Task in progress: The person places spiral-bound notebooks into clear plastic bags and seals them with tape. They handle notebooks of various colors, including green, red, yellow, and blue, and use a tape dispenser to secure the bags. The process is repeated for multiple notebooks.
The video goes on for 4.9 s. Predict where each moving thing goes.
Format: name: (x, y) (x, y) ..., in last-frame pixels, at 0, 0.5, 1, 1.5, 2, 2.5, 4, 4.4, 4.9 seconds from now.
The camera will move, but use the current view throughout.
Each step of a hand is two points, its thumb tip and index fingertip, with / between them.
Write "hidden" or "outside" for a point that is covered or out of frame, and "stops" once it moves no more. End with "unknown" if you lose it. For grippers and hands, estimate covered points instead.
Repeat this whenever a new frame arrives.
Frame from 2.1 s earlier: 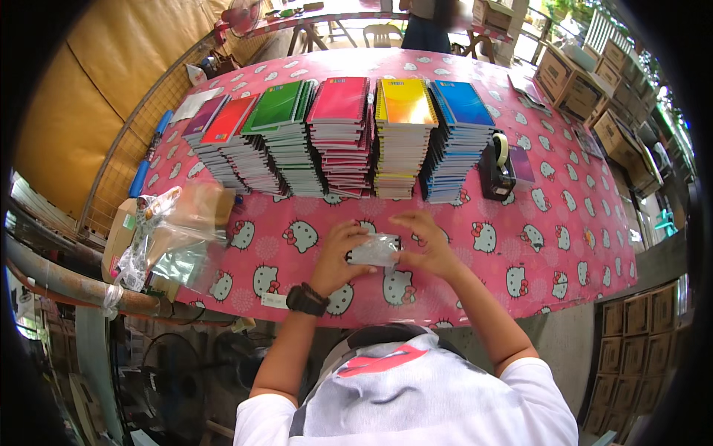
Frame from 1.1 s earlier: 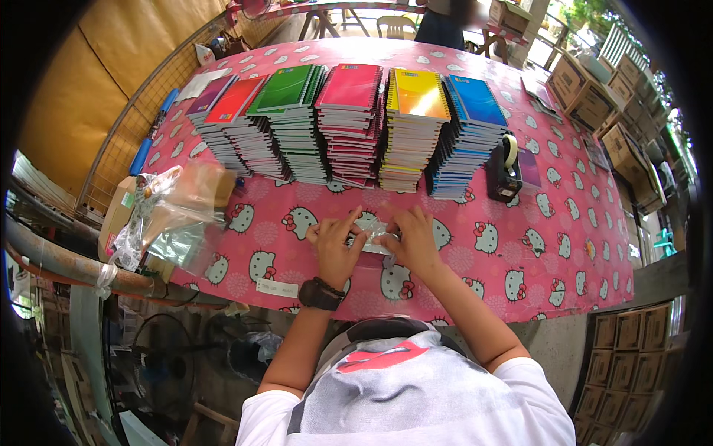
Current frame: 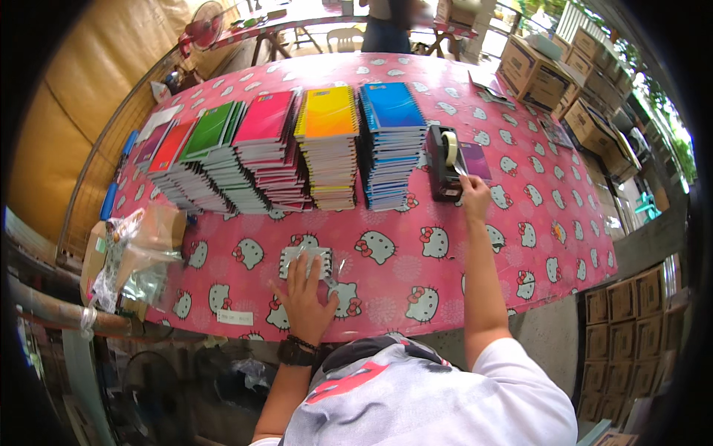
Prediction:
plastic-wrapped notebook bundle with purple cover: (305, 264) (310, 263) (319, 259) (336, 246) (337, 265) (337, 265) (334, 257) (341, 259) (340, 257)
left hand: (332, 294)/(318, 258) (343, 296)/(326, 254) (336, 291)/(315, 244) (329, 276)/(301, 222) (324, 231)/(318, 194) (324, 278)/(293, 221) (334, 305)/(342, 262) stops
right hand: (461, 174)/(462, 177) (315, 242)/(326, 236) (349, 242)/(353, 241) (349, 268)/(351, 233) (364, 226)/(369, 218) (375, 246)/(378, 234) (370, 293)/(335, 276) (476, 172)/(474, 175) (445, 192)/(443, 196)

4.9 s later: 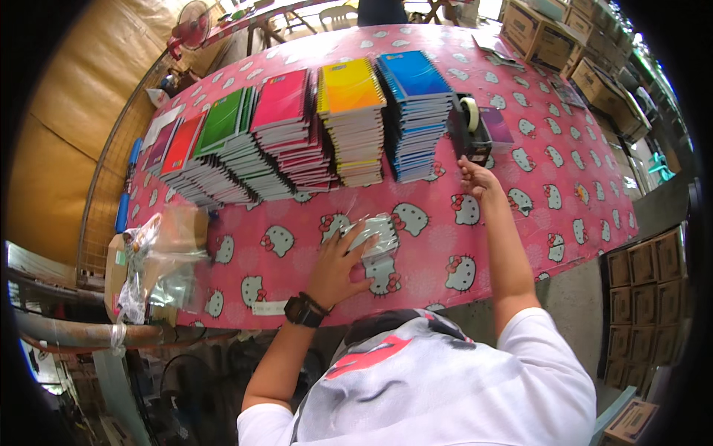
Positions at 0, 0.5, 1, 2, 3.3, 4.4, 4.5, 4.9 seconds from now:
plastic-wrapped notebook bundle with purple cover: (371, 236) (366, 238) (371, 242) (384, 244) (378, 246) (389, 245) (392, 243) (407, 248)
left hand: (370, 282)/(377, 237) (363, 286)/(375, 239) (374, 259)/(371, 246) (368, 247)/(366, 232) (397, 277)/(384, 248) (394, 279)/(383, 240) (390, 283)/(381, 240) (384, 285)/(383, 236)
right hand: (461, 158)/(459, 162) (388, 227)/(409, 213) (389, 252)/(386, 232) (369, 227)/(363, 210) (380, 223)/(378, 215) (367, 243)/(381, 218) (373, 246)/(388, 218) (358, 239)/(370, 232)

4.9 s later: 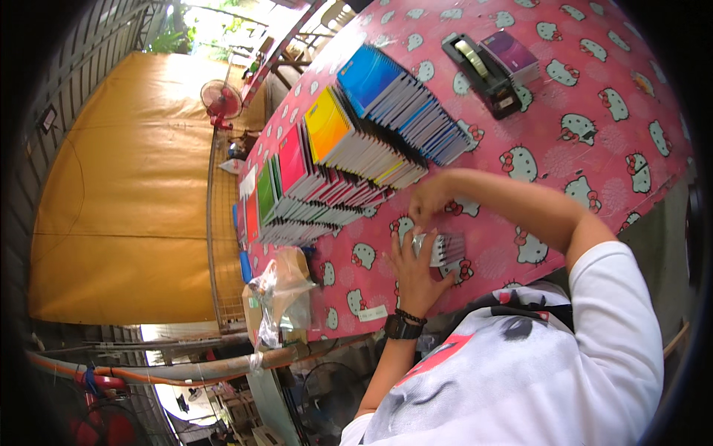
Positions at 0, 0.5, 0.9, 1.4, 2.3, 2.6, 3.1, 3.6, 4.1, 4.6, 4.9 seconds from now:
plastic-wrapped notebook bundle with purple cover: (438, 249) (481, 200) (570, 87) (519, 51) hidden hidden hidden (481, 67) stops
clear plastic bag: hidden hidden hidden hidden (303, 291) (300, 290) (271, 272) (370, 286) (401, 279) (389, 276) (389, 281)
clear plastic bag: hidden hidden hidden hidden hidden hidden (296, 246) (343, 304) (361, 296) (317, 299) (290, 298)
left hand: (452, 276)/(432, 232) (475, 188)/(431, 163) (478, 183)/(461, 160) (413, 273)/(406, 264) (315, 320)/(315, 320) (310, 314)/(315, 315) (303, 315)/(295, 322) (346, 286)/(347, 278) (378, 274)/(376, 266) (321, 301)/(318, 304) (274, 310)/(261, 319)
right hand: (417, 239)/(432, 225) (485, 244)/(493, 171) (566, 93)/(582, 51) (508, 46)/(507, 32) (328, 314)/(320, 310) (318, 309)/(317, 308) (293, 268)/(297, 269) (378, 323)/(367, 308) (392, 252)/(387, 231) (409, 269)/(396, 246) (404, 272)/(388, 248)

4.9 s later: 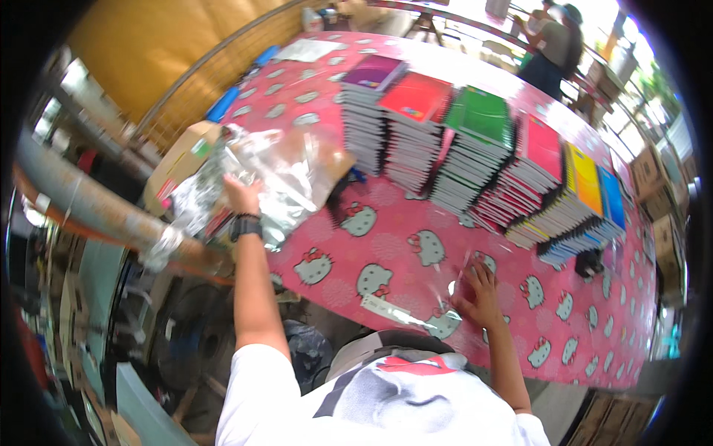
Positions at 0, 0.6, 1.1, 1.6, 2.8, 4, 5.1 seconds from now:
clear plastic bag: (423, 288) (454, 291) (441, 290) (464, 321) stops
clear plastic bag: (278, 184) (301, 176) stops
purple spiral notebook: (372, 72) (372, 72) (372, 72) (372, 72) (432, 245) hidden hidden
red spiral notebook: (416, 96) (416, 96) (416, 96) (433, 95) (456, 238) hidden hidden
green spiral notebook: (483, 115) (483, 115) (483, 115) (483, 115) (483, 115) (471, 284) (472, 286)
pink spiral notebook: (540, 146) (540, 146) (540, 146) (540, 146) (540, 146) (540, 146) (561, 148)
left hand: (256, 179)/(227, 171) (430, 282)/(434, 253) (398, 270)/(409, 259) (360, 245)/(362, 235) (443, 238)/(444, 224) (463, 280)/(464, 265) (463, 281)/(466, 266)
right hand: (455, 299)/(464, 268) (494, 283)/(507, 260) (490, 274)/(500, 256) (423, 117)/(421, 103) (492, 241)/(505, 227) (533, 224)/(542, 211) (557, 154)/(562, 140)

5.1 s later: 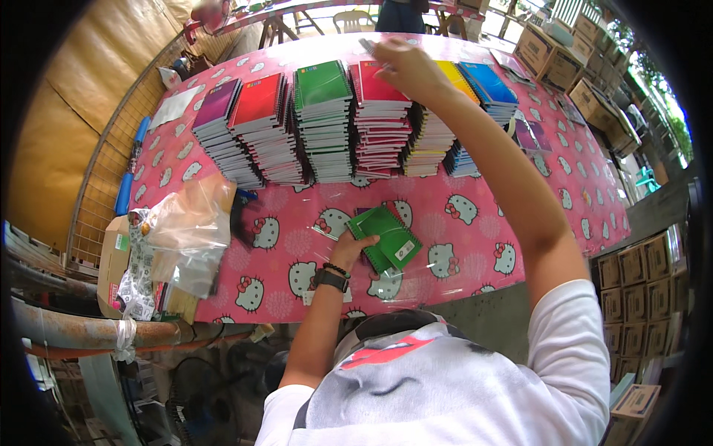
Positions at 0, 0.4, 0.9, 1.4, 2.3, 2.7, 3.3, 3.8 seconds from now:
clear plastic bag: (407, 273) (407, 273) (407, 273) (407, 273) (407, 273) (403, 262) (397, 245) (392, 262)
green spiral notebook: (385, 236) (390, 255) (405, 253) (379, 260) (373, 265) (364, 236) (347, 187) (389, 169)
pink spiral notebook: (381, 65) (381, 232) (379, 235) (363, 237) (411, 239) (390, 227) (350, 205) (398, 195)
yellow spiral notebook: (455, 81) (455, 81) (429, 73) (389, 229) (381, 232) (389, 221) (329, 194) (350, 174)
blue spiral notebook: (488, 84) (488, 84) (488, 84) (488, 84) (509, 92) (371, 245) (316, 221) (356, 212)
left hand: (377, 237)/(374, 222) (354, 220)/(368, 220) (369, 233)/(366, 224) (355, 222)/(364, 223) (365, 226)/(358, 222) (361, 232)/(352, 223) (312, 218)/(303, 201) (359, 215)/(342, 187)
right hand: (380, 73)/(377, 58) (405, 234)/(412, 228) (415, 107)/(421, 91) (410, 233)/(413, 228) (540, 102)/(533, 85) (405, 250)/(401, 232) (435, 240)/(431, 222) (392, 276)/(400, 229)

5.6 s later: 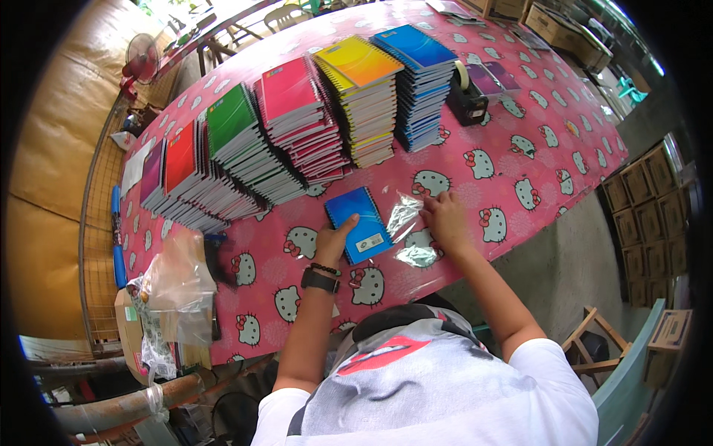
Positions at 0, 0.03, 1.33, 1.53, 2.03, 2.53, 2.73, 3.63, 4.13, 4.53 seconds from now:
clear plastic bag: (403, 229) (405, 228) (387, 229) (384, 227) (384, 224) (371, 228) (373, 224) (386, 216) (389, 221) (390, 223)
blue spiral notebook: (358, 224) (358, 224) (386, 218) (384, 221) (383, 221) (382, 220) (385, 219) (386, 220) (387, 221) (390, 224)
left hand: (355, 214)/(350, 220) (355, 214)/(350, 221) (386, 222)/(366, 206) (363, 222)/(361, 210) (364, 225)/(360, 214) (329, 233)/(316, 222) (341, 243)/(336, 231) (357, 174)/(349, 167) (372, 238)/(369, 217) (379, 236)/(365, 203)
right hand: (421, 211)/(426, 197) (422, 212)/(425, 200) (401, 220)/(405, 202) (396, 225)/(404, 202) (396, 226)/(393, 199) (398, 222)/(393, 197) (389, 225)/(386, 211) (377, 217)/(387, 217) (384, 219)/(387, 218) (401, 249)/(392, 196)

